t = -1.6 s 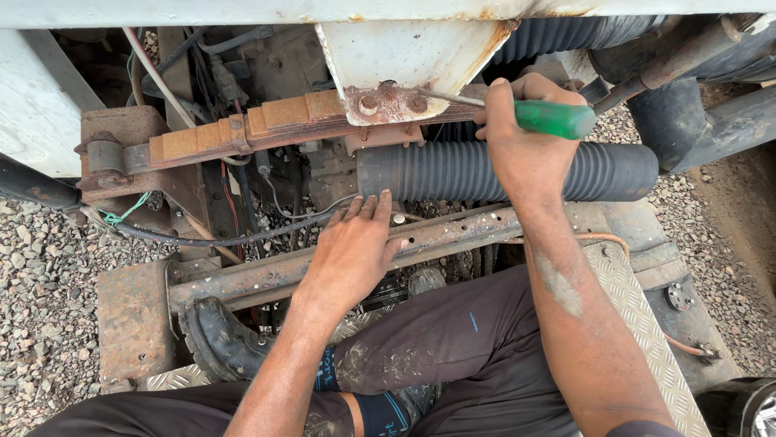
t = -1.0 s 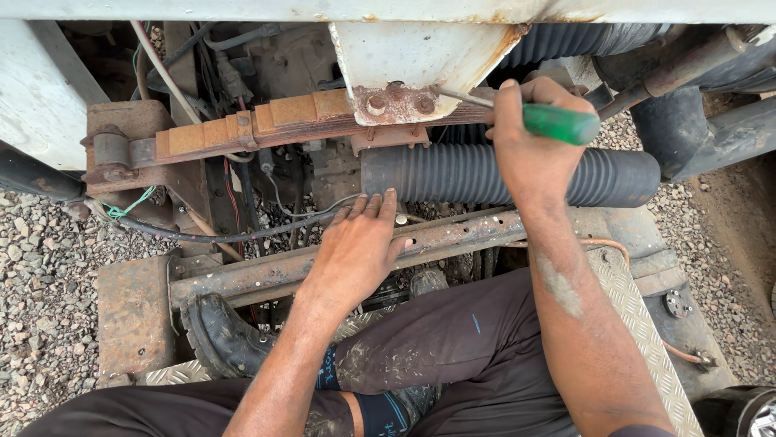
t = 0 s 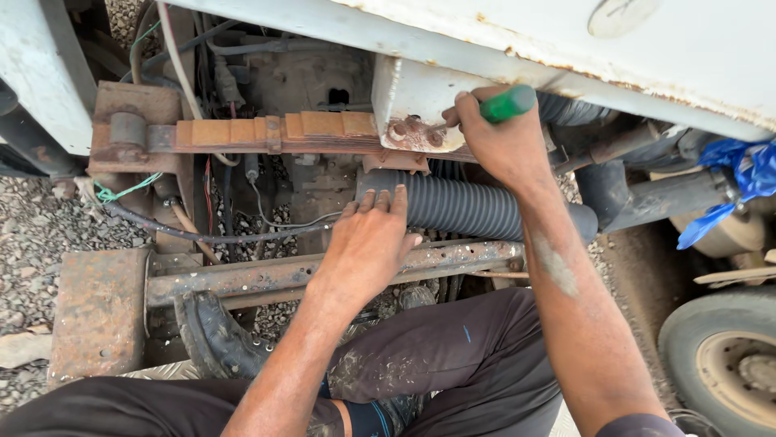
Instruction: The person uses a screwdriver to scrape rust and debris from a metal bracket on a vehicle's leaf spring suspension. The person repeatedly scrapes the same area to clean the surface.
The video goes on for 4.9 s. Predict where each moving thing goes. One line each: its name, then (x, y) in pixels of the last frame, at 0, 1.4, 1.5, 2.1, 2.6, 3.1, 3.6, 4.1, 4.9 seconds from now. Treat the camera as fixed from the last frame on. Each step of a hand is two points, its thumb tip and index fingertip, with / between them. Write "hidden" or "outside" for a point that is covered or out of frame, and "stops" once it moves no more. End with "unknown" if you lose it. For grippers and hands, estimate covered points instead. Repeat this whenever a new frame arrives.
green-handled screwdriver: (487, 110) (471, 238) (451, 236) (404, 245) (380, 214) (377, 208) (379, 211) (378, 201) (362, 215)
left hand: (413, 241)/(393, 186) (415, 218)/(392, 193) (414, 199)/(412, 206) (382, 186)/(394, 182) (366, 173)/(377, 164) (355, 168)/(359, 153) (357, 175)/(368, 167) (361, 170)/(373, 167) (349, 172)/(357, 166)
right hand: (460, 96)/(451, 117) (461, 198)/(453, 199) (435, 208)/(434, 211) (384, 245)/(393, 224) (370, 245)/(371, 234) (369, 221)/(363, 202) (373, 230)/(362, 213) (374, 224)/(363, 198) (360, 241)/(349, 209)

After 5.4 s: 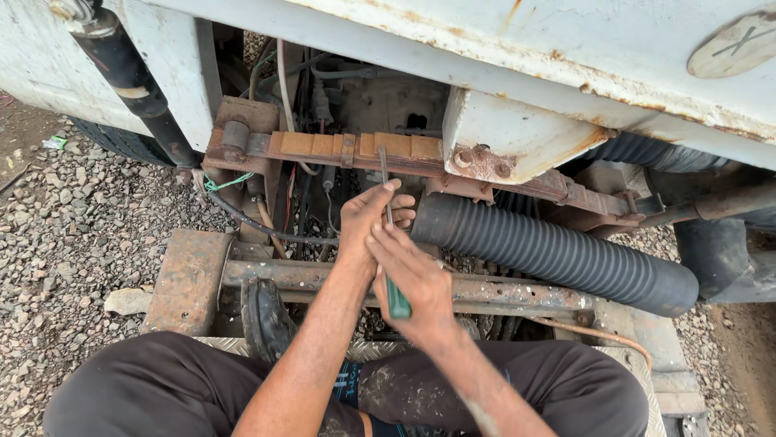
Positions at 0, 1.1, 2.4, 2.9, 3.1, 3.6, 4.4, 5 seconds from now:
green-handled screwdriver: (390, 237) (387, 242) (377, 242) (390, 251) (387, 256) (408, 265) (408, 265) (424, 252)
left hand: (386, 187)/(396, 182) (380, 196)/(392, 194) (377, 187)/(388, 194) (384, 201)/(398, 204) (395, 206)/(408, 211) (411, 222)/(420, 221) (412, 224)/(422, 222) (431, 226)/(439, 220)
right hand: (383, 267)/(371, 234) (382, 269)/(375, 232) (368, 265)/(360, 223) (416, 279)/(415, 247) (419, 267)/(389, 280) (423, 271)/(403, 284) (415, 277)/(395, 273) (416, 277)/(418, 252)

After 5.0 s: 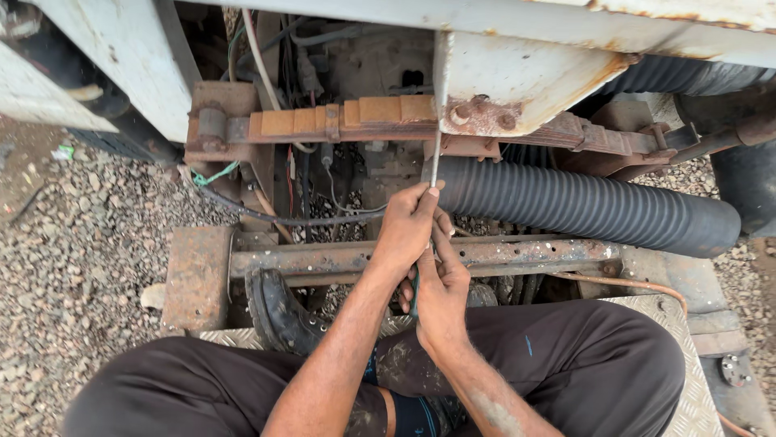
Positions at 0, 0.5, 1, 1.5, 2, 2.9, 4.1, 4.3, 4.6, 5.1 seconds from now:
green-handled screwdriver: (429, 218) (436, 205) (443, 207) (452, 203) (451, 200) (393, 188) (430, 215) (428, 218) (440, 230) (433, 226)
left hand: (433, 190)/(442, 183) (439, 185)/(449, 177) (441, 184)/(452, 174) (449, 177)/(462, 171) (450, 175)/(466, 180) (399, 181)/(410, 169) (434, 205)/(443, 194) (433, 210)/(442, 215) (446, 214)/(452, 200) (438, 209)/(443, 199)
right hand: (423, 246)/(424, 219) (428, 244)/(433, 216) (431, 239)/(434, 212) (447, 232)/(447, 208) (454, 229)/(444, 212) (404, 243)/(400, 214) (435, 251)/(412, 248) (433, 255)/(412, 256) (440, 256)/(415, 257) (436, 253)/(411, 252)

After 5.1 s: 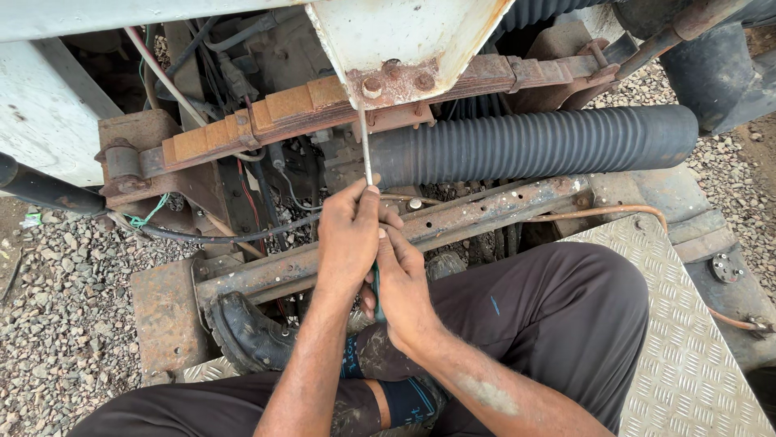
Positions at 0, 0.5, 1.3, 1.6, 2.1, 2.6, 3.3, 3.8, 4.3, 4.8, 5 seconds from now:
green-handled screwdriver: (372, 209) (370, 208) (370, 211) (370, 208) (375, 218) (419, 207) (409, 198) (417, 190) (452, 172) (455, 180) (448, 172)
left hand: (371, 191)/(379, 178) (365, 178)/(381, 164) (370, 177)/(381, 168) (368, 180)/(377, 169) (373, 186)/(386, 178) (392, 186)/(403, 209) (378, 186)/(392, 187) (376, 185)/(391, 186) (375, 182)/(389, 181) stops
right hand: (381, 235)/(356, 241) (378, 229)/(357, 246) (379, 228)/(367, 251) (378, 228)/(366, 256) (381, 226)/(371, 255) (419, 208)/(402, 225) (416, 190)/(402, 207) (423, 184)/(396, 192) (454, 188)/(457, 153) (462, 196)/(461, 160) (453, 190)/(453, 156)

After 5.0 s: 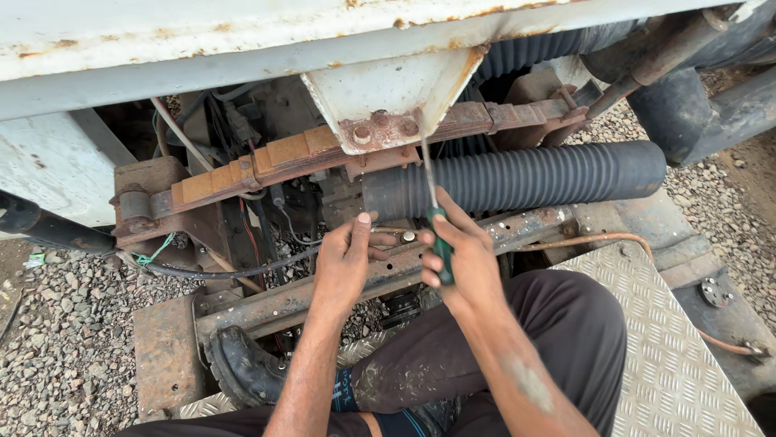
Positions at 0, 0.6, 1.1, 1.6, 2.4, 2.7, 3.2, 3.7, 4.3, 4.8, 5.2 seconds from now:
green-handled screwdriver: (434, 206) (440, 204) (449, 202) (431, 204) (356, 172) (368, 195) (394, 190) (417, 228) (442, 230) (424, 214) (443, 214)
left hand: (363, 215)/(376, 217) (365, 216)/(378, 216) (369, 216)/(381, 214) (365, 215)/(376, 214) (321, 203)/(348, 211) (330, 210)/(344, 205) (326, 201)/(343, 197) (329, 203)/(343, 199) (328, 203)/(343, 199) (327, 203)/(341, 200) (335, 205)/(349, 202)
right hand: (439, 222)/(439, 191) (449, 216)/(443, 187) (463, 212)/(450, 184) (442, 216)/(426, 195) (366, 146)/(347, 158) (374, 188)/(354, 195) (393, 183)/(380, 198) (423, 222)/(409, 239) (444, 221)/(430, 235) (428, 204)/(416, 220) (450, 213)/(430, 228)

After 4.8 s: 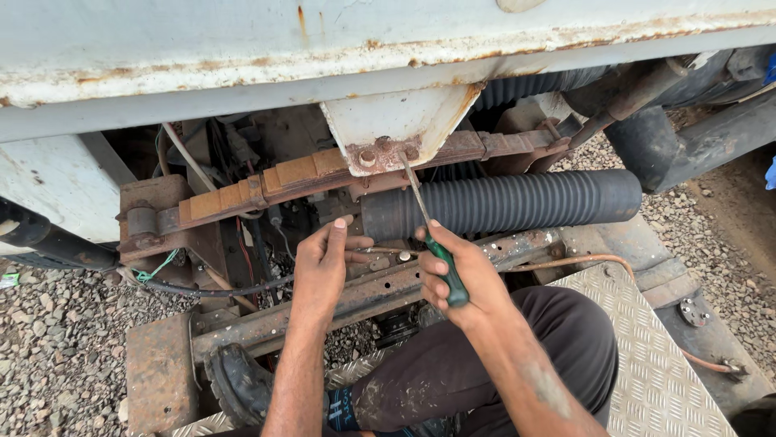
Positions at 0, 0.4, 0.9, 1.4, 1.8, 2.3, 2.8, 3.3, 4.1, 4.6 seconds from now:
green-handled screwdriver: (430, 232) (448, 233) (464, 238) (439, 249) (445, 251) (423, 261) (430, 273) (395, 269) (408, 268) (425, 204)
left hand: (339, 221)/(349, 218) (345, 223)/(356, 221) (343, 223)/(352, 221) (344, 222)/(355, 220) (351, 226)/(359, 224) (347, 226)/(356, 226) (345, 233)/(349, 232) (347, 236)/(341, 230) (366, 240)/(361, 229) (357, 195)/(357, 176)
right hand: (435, 223)/(423, 238) (455, 231)/(436, 246) (470, 234)/(455, 248) (444, 250)/(423, 263) (445, 264)/(446, 247) (419, 267)/(422, 250) (422, 279)/(419, 268) (399, 286)/(395, 260) (404, 288)/(399, 267) (416, 192)/(413, 189)

